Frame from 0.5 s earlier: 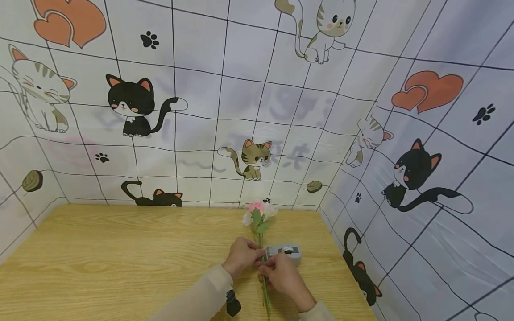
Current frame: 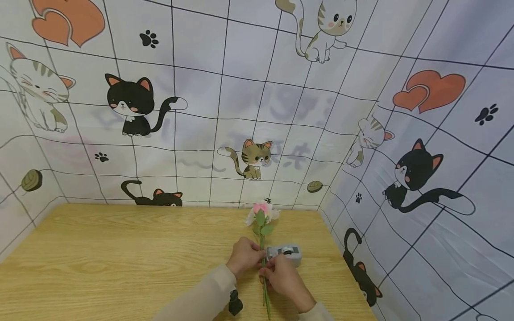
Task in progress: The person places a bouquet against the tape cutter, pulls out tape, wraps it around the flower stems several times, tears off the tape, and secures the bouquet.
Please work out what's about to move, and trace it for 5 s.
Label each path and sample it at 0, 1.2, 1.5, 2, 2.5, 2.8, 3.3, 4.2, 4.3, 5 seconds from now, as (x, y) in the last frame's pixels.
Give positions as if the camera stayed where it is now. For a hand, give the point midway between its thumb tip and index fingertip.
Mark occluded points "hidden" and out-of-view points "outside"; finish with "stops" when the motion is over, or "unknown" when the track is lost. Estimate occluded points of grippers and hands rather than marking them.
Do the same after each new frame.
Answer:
bouquet of pink, white and green flowers: (263, 235) (256, 235) (252, 235) (240, 233) (232, 233) (229, 232) (224, 234) stops
left hand: (267, 254) (260, 254) (256, 256) (247, 254) (240, 256) (238, 257) (234, 258) (236, 259) (236, 260) (235, 255)
right hand: (263, 274) (258, 275) (253, 277) (246, 277) (235, 282) (234, 284) (230, 285) (229, 286) (229, 286) (230, 282)

